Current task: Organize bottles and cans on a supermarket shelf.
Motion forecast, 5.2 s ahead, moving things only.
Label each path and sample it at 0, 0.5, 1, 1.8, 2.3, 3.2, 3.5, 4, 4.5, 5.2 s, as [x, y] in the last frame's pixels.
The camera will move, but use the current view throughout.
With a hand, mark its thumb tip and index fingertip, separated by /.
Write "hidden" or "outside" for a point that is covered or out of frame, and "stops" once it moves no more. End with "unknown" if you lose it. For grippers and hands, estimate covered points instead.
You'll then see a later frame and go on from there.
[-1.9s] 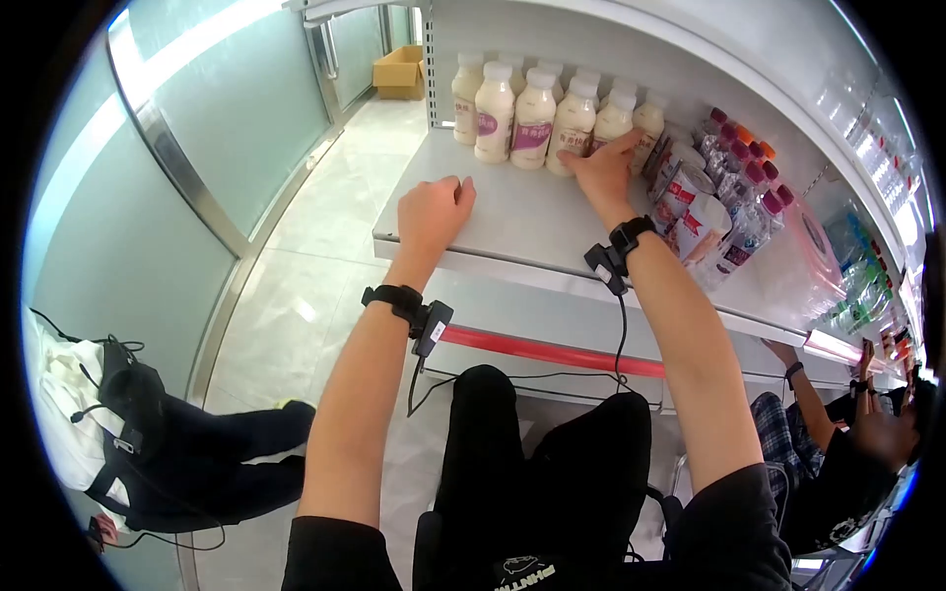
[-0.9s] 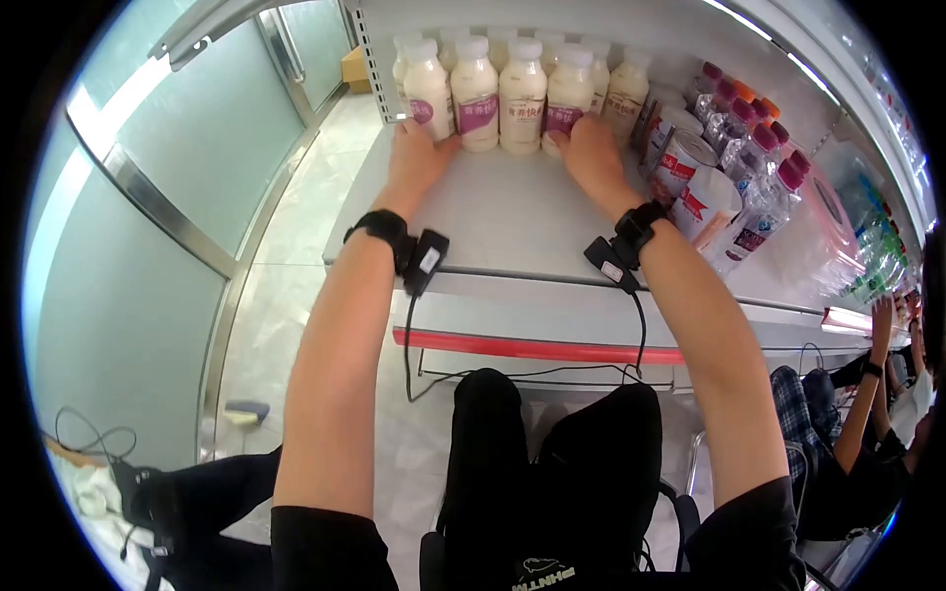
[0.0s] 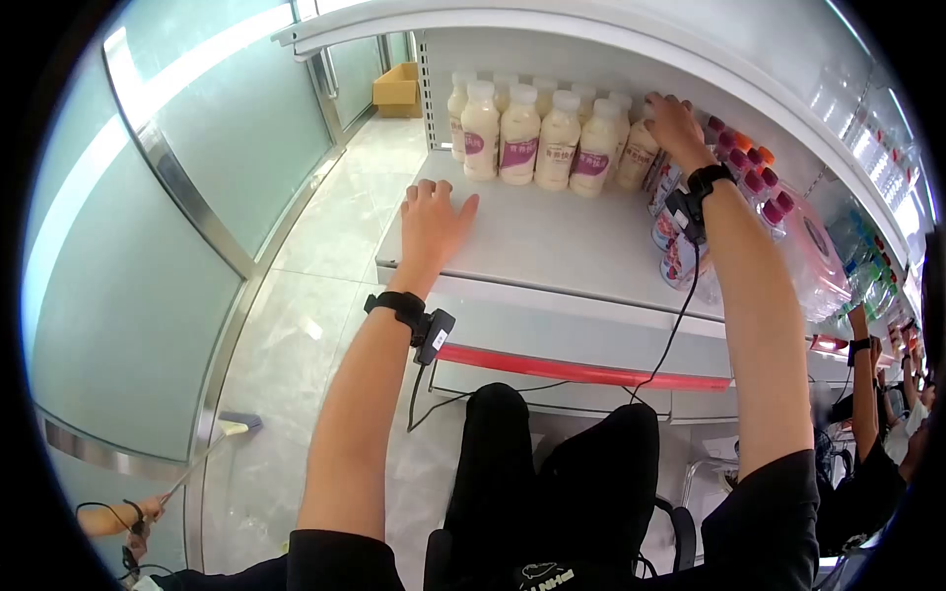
white milk drink bottle with pale label: [639, 151] [594, 194] [474, 158] [498, 147] stops
white milk drink bottle with purple label: [594, 149] [594, 149] [594, 149] [594, 145] [537, 162] [536, 155] stops
white milk drink bottle with pale label: [621, 123] [621, 123] [621, 123] [621, 123] [621, 123] [608, 140] [569, 171] [509, 166] stops
left hand: [473, 194]/[447, 185] [470, 190]/[449, 190] [470, 189]/[450, 197] [481, 204]/[475, 185] [485, 204]/[476, 184] [483, 197]/[475, 187] [485, 196]/[474, 187] [492, 211]/[466, 180] [448, 186]/[446, 197] [431, 183]/[439, 200]
right hand: [648, 118]/[650, 95] [583, 142]/[589, 114] [480, 111]/[485, 83] [576, 170]/[604, 154] [533, 193]/[551, 179] [591, 149]/[611, 143] [554, 199]/[574, 180] [519, 222]/[534, 209] [576, 224]/[580, 232] [584, 217]/[582, 230]

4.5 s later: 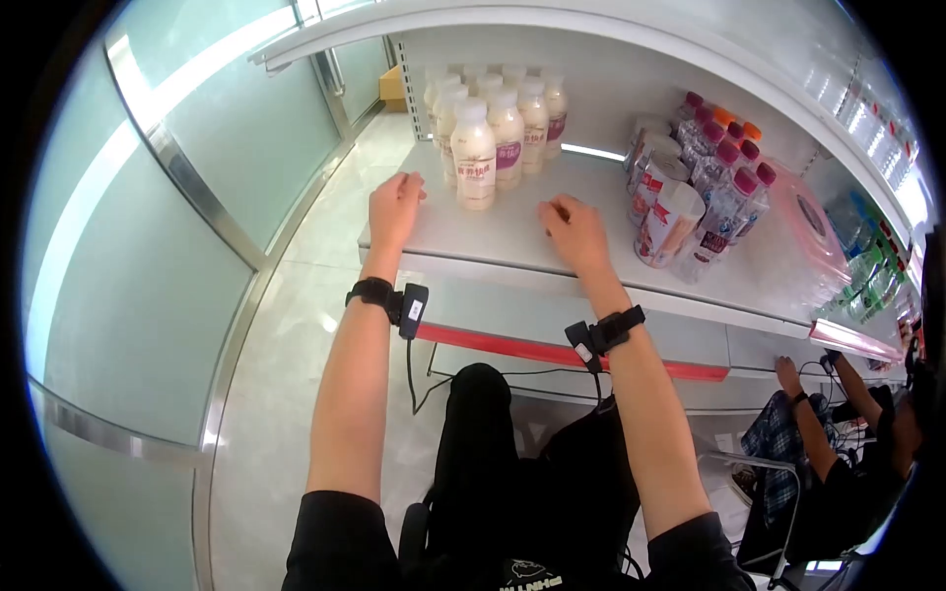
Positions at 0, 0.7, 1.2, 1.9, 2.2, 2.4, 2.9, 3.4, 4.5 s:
white milk drink bottle with pale label: [475, 155] [475, 155] [475, 155] [451, 150] [410, 142] [412, 130] [419, 123] [435, 119] [413, 101]
left hand: [420, 173]/[422, 184] [406, 171]/[415, 186] [429, 163]/[409, 160] [468, 182]/[436, 171] [426, 164]/[402, 159] [429, 151]/[409, 143] [433, 143]/[415, 133] [449, 144]/[432, 135] [471, 181]/[441, 158]
right hand: [542, 203]/[548, 212] [549, 197]/[551, 210] [557, 188]/[555, 206] [557, 189]/[554, 207] [558, 189]/[556, 205] [556, 191]/[555, 208] stops

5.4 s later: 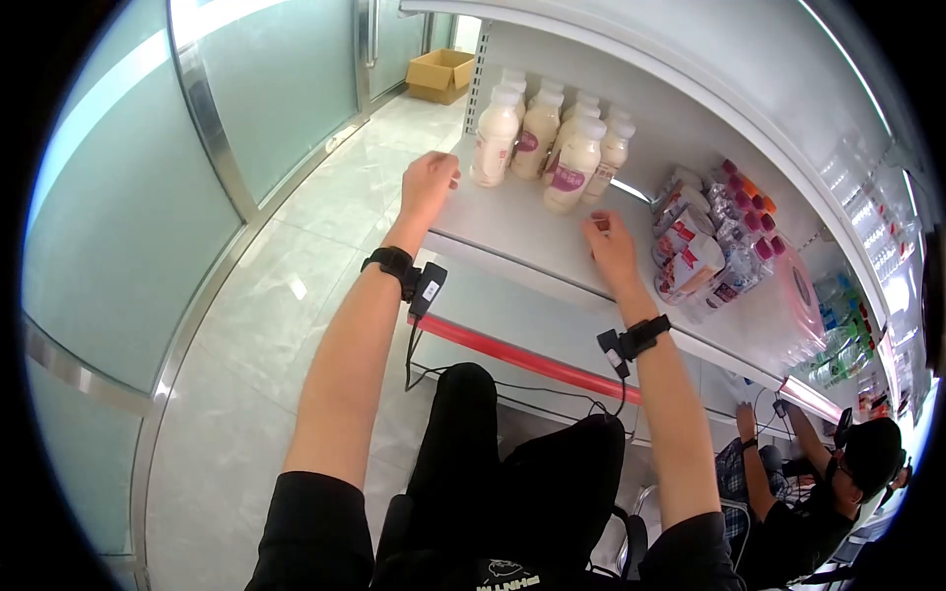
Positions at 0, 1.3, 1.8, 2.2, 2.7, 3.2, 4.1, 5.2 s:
white milk drink bottle with pale label: [609, 163] [606, 160] [522, 165] [492, 147] [487, 146] [486, 147] [485, 147] [485, 155]
white milk drink bottle with purple label: [618, 118] [618, 118] [618, 118] [618, 118] [602, 146] [595, 178] [526, 168] [526, 168]
white milk drink bottle with purple label: [578, 124] [578, 124] [578, 124] [578, 124] [578, 124] [578, 124] [573, 150] [589, 170]
left hand: [457, 157]/[456, 161] [484, 162]/[474, 173] [516, 207]/[501, 175] [495, 185]/[477, 156] [497, 185]/[478, 151] [496, 178]/[469, 140] [512, 196]/[461, 125] [471, 150]/[458, 141]
right hand: [585, 215]/[588, 218] [581, 180]/[604, 170] [512, 217]/[521, 195] [599, 169]/[619, 166] [603, 167]/[620, 157] [583, 201]/[607, 182] [566, 167]/[587, 153] [570, 187]/[595, 168]

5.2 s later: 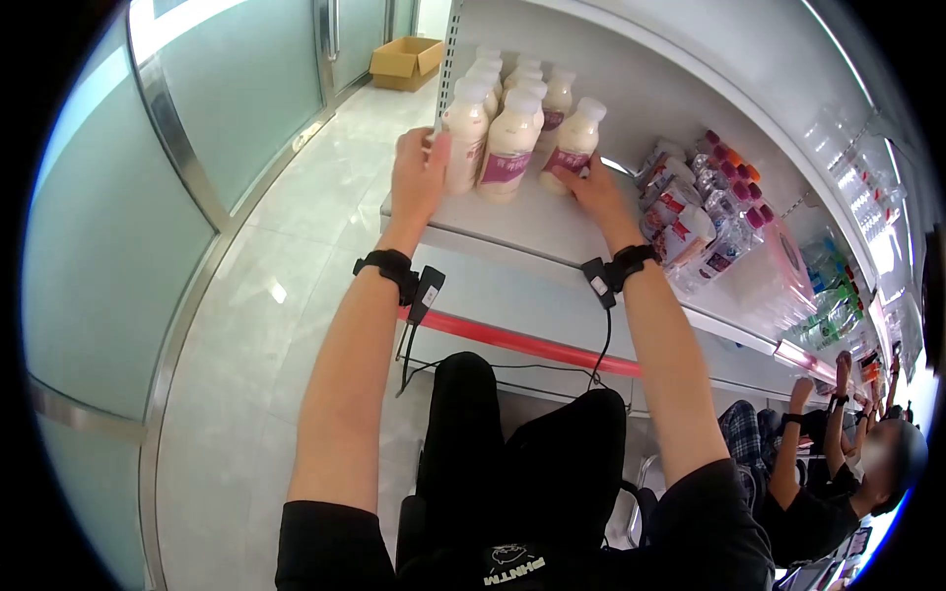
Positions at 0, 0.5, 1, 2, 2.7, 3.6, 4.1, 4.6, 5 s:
white milk drink bottle with purple label: [572, 146] [562, 135] [551, 127] stops
clear water bottle with magenta cap: [724, 254] [724, 254] [724, 254] [724, 254] [724, 254] [746, 280] [614, 158] [595, 140] [582, 118]
left hand: [449, 134]/[434, 126] [448, 136]/[439, 176] [447, 135]/[437, 175] [438, 131]/[438, 177] [685, 272]/[687, 259] [741, 301]/[777, 261] [640, 154]/[642, 103] [612, 176]/[583, 154] [593, 152]/[569, 150]
right hand: [553, 165]/[576, 144] [545, 150]/[563, 143] [541, 165]/[555, 142] [675, 282]/[665, 289] [728, 274]/[722, 279] [734, 274]/[728, 280] stops

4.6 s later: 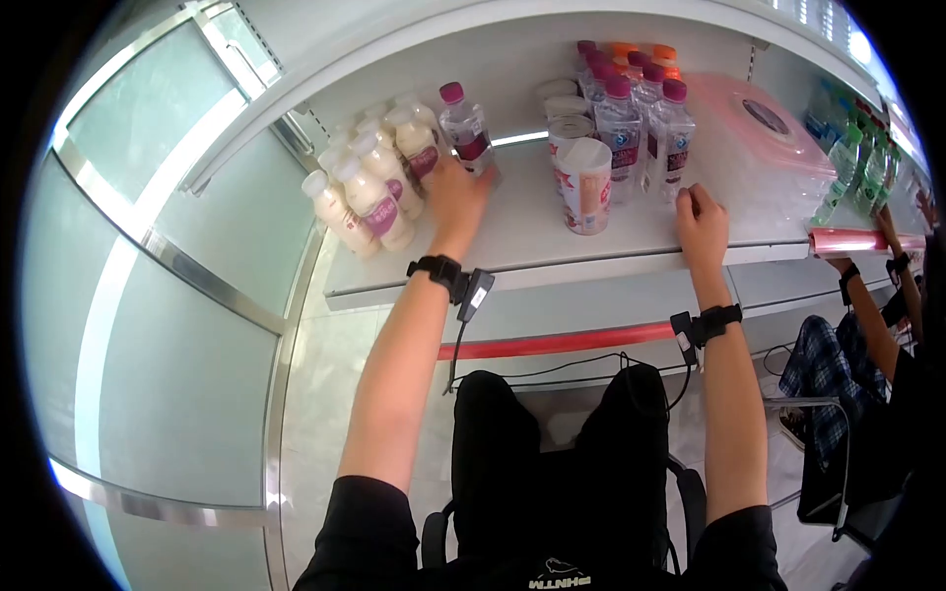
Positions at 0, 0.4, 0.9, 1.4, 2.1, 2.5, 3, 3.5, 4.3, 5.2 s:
clear water bottle with magenta cap: [467, 134] [466, 115] [453, 116] [421, 91] stops
clear water bottle with magenta cap: [671, 142] [671, 142] [671, 142] [674, 180] [451, 122] [442, 87] stops
clear water bottle with magenta cap: [619, 137] [619, 137] [619, 137] [619, 137] [619, 137] [619, 137] [624, 125] [628, 155] [466, 189] [433, 147]
left hand: [494, 160]/[459, 156] [489, 141]/[470, 152] [489, 135]/[490, 156] [420, 199]/[434, 220] [424, 199]/[431, 220] [415, 196]/[431, 223] [425, 197]/[437, 226] [450, 210]/[442, 216] [476, 238]/[459, 199] [470, 187]/[442, 157]
right hand: [684, 190]/[688, 202] [686, 190]/[690, 205] [674, 185]/[691, 180] [657, 219]/[689, 207] [441, 160]/[476, 151] [448, 169]/[479, 157] [610, 128]/[641, 102] [601, 142]/[658, 94] [487, 238]/[500, 197] [476, 184]/[478, 167]

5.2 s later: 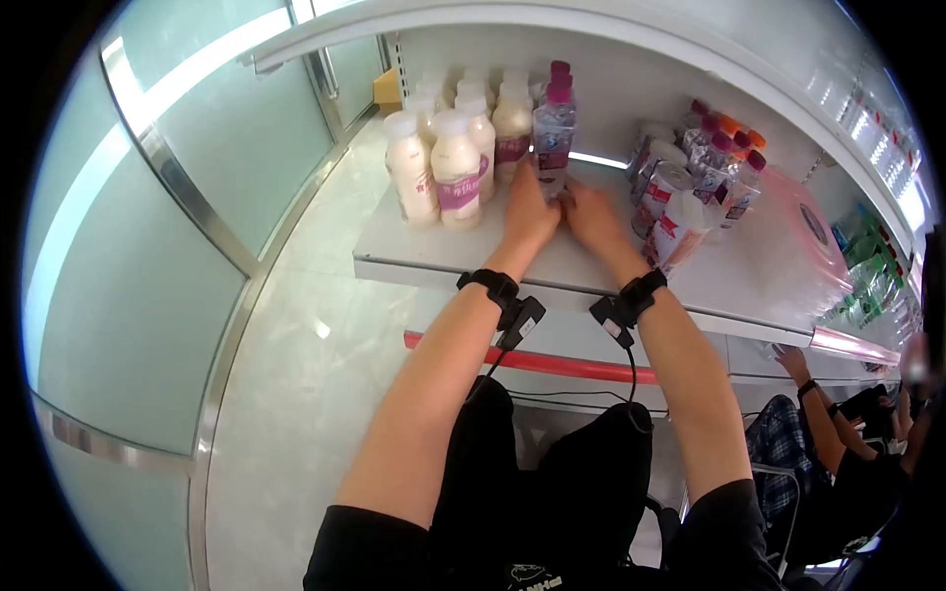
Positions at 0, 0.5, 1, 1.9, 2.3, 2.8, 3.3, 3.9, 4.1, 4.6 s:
clear water bottle with magenta cap: [553, 140] [560, 139] [564, 115] stops
clear water bottle with magenta cap: [738, 194] [738, 194] [742, 188] [723, 271] [573, 169] [561, 155] [555, 154] stops
left hand: [554, 192]/[537, 152] [565, 191]/[535, 150] [563, 187]/[534, 160] [545, 154]/[534, 154] [526, 147]/[534, 155] [521, 144]/[535, 149] [527, 151]/[537, 150] [542, 154]/[543, 143] [544, 158]/[545, 159] [574, 170]/[539, 150]
right hand: [560, 191]/[564, 174] [580, 213]/[580, 194] [734, 197]/[754, 191] [671, 282]/[696, 271] [553, 199]/[590, 190] [555, 192]/[584, 194] [553, 205]/[568, 202] [566, 206]/[579, 187] [568, 208]/[580, 187] [708, 280]/[724, 267]

